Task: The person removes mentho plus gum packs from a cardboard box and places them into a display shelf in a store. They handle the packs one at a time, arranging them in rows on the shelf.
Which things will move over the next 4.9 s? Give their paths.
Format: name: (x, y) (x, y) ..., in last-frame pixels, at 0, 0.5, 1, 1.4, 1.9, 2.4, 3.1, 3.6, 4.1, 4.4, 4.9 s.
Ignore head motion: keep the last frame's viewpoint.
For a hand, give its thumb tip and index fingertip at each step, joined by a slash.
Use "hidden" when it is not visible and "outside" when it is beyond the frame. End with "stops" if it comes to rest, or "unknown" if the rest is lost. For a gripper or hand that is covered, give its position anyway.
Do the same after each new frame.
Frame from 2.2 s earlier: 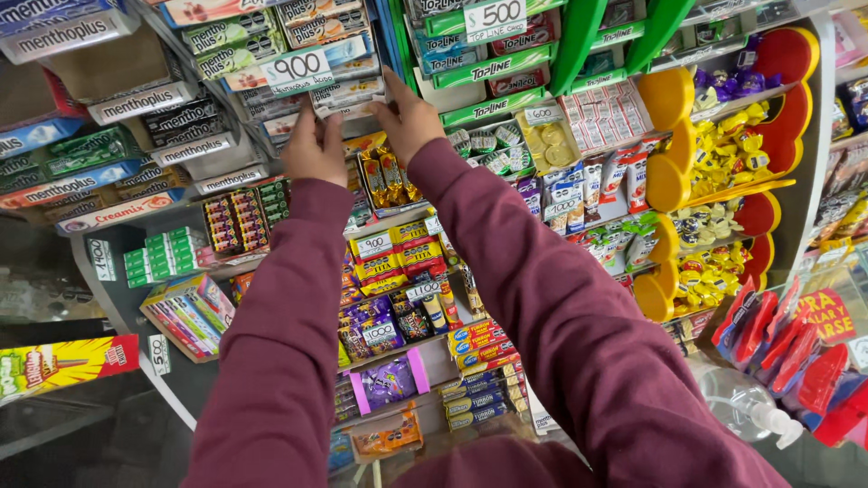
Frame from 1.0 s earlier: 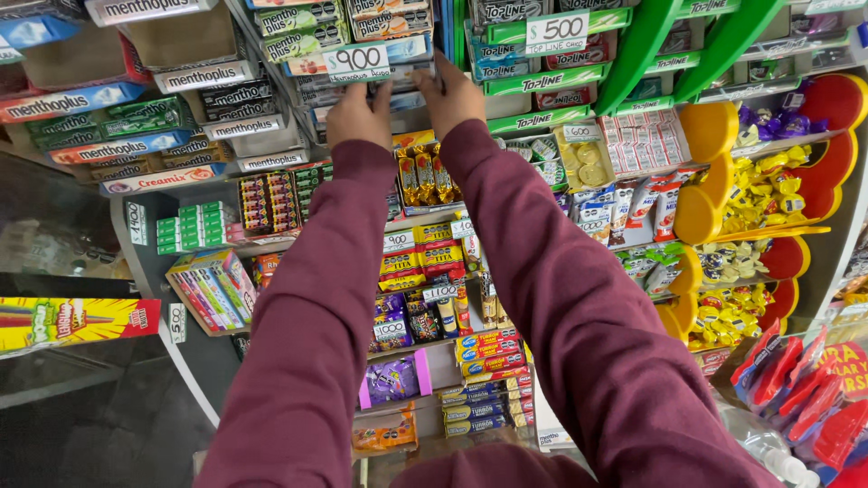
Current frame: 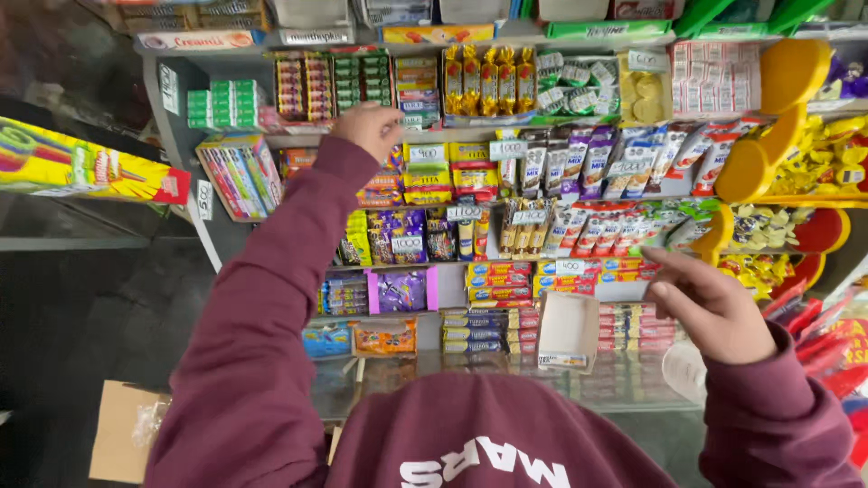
light green Menthoplus gum pack: hidden hidden (430, 148) outside outside outside outside (416, 70) (416, 70) (414, 57) outside
left hand: (398, 134)/(404, 125) (434, 166)/(429, 169) (433, 176)/(437, 169) outside outside outside outside (418, 42)/(413, 29) (427, 132)/(427, 129) (431, 81)/(429, 81) outside
right hand: (659, 297)/(648, 258) (633, 353)/(634, 319) (588, 348)/(589, 318) (563, 343)/(558, 315) (564, 357)/(563, 330) (566, 360)/(562, 336) (562, 362)/(558, 337) (561, 365)/(559, 340) (559, 365)/(554, 341) (562, 368)/(558, 343) (552, 365)/(545, 340)

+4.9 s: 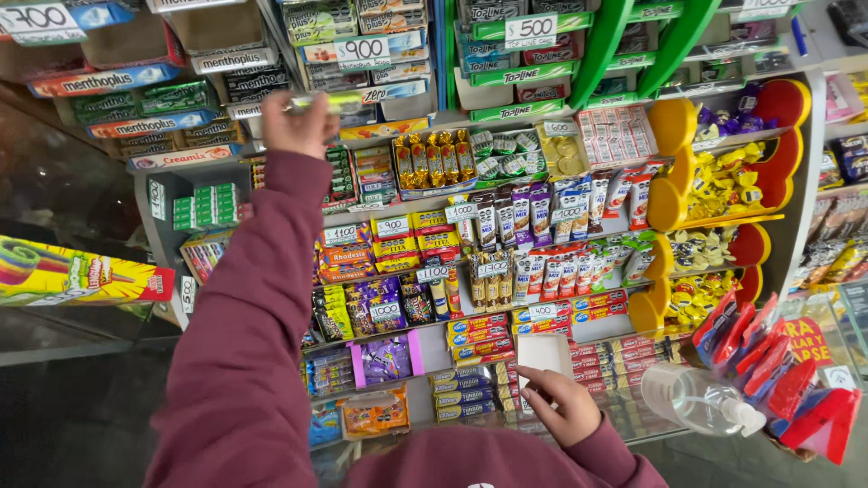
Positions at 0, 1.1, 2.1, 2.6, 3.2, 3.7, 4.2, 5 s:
light green Menthoplus gum pack: (327, 102) (319, 21) (319, 23) (319, 22) (321, 23) (330, 27) (326, 30) hidden
left hand: (331, 110)/(309, 108) (322, 5)/(317, 20) (333, 30)/(325, 20) (327, 32)/(323, 23) (325, 32)/(327, 20) (341, 46)/(328, 30) (351, 66)/(325, 17) (347, 88)/(320, 19)
right hand: (528, 400)/(517, 377) (533, 409)/(525, 388) (536, 415)/(528, 391) stops

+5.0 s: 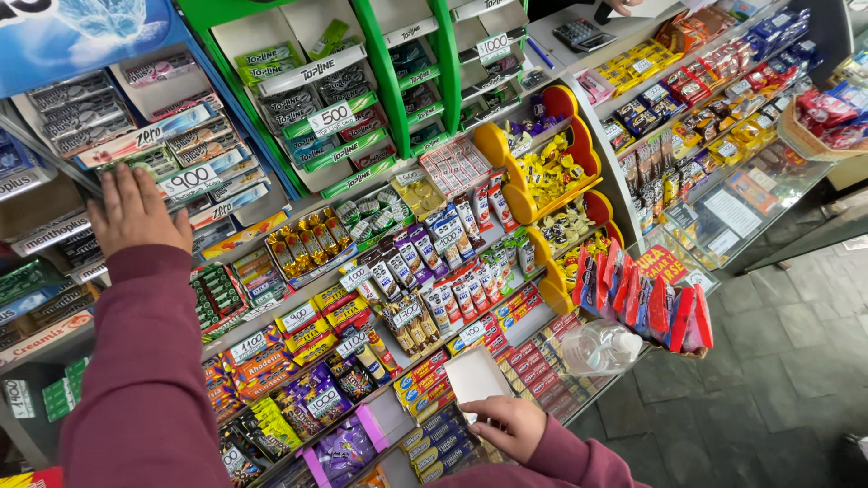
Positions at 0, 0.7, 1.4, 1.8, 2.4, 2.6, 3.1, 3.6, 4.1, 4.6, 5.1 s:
left hand: (186, 218)/(137, 172) (193, 224)/(141, 177) (203, 215)/(142, 171) (204, 220)/(148, 170) (206, 225)/(148, 178) (204, 222)/(145, 173) (206, 223)/(144, 175) stops
right hand: (474, 435)/(461, 417) outside outside unknown

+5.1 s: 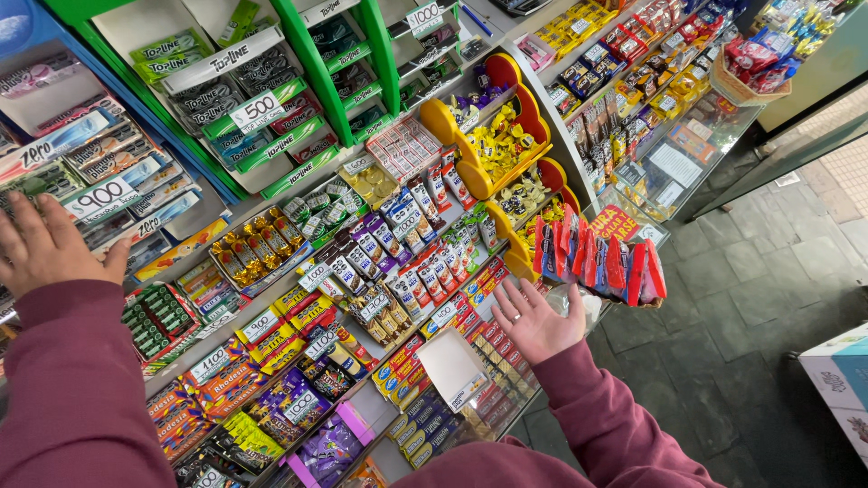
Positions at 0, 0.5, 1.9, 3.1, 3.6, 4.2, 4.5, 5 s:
small white cardboard gum box: (453, 369) (453, 369) (432, 378) (422, 404) stops
peach and white Menthoplus gum pack: hidden hidden hidden (173, 195) (157, 185) (158, 185) (165, 175) (162, 178)
left hand: (131, 244)/(41, 200) (134, 250)/(48, 210) (445, 408)/(424, 389) (181, 208)/(167, 185) (162, 191)/(171, 165) (169, 200)/(169, 171) (172, 185)/(178, 175) (165, 206)/(173, 185)
right hand: (574, 290)/(521, 288) (569, 289)/(518, 290) (456, 393)/(459, 382) (453, 408)/(453, 399) stops

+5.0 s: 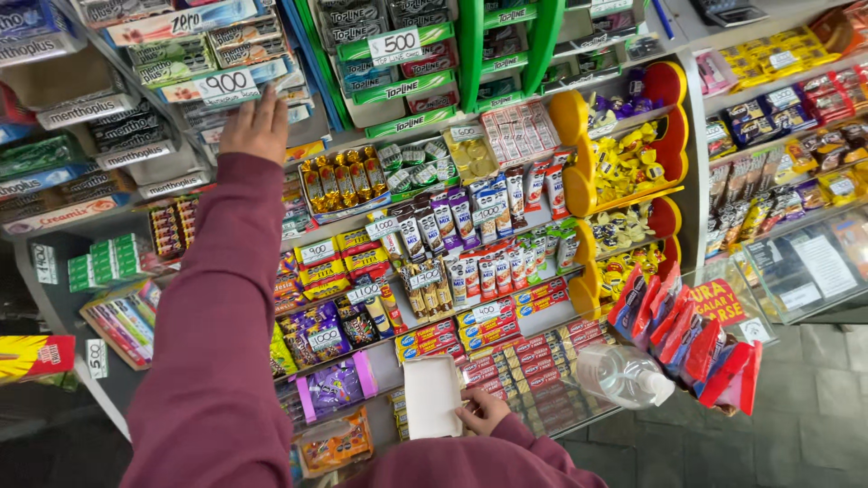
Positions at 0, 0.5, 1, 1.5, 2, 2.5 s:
left hand: (269, 118)/(283, 100) (314, 145)/(283, 92) (271, 102)/(279, 79) (296, 130)/(274, 83) (330, 139)/(290, 86) (333, 145)/(293, 92)

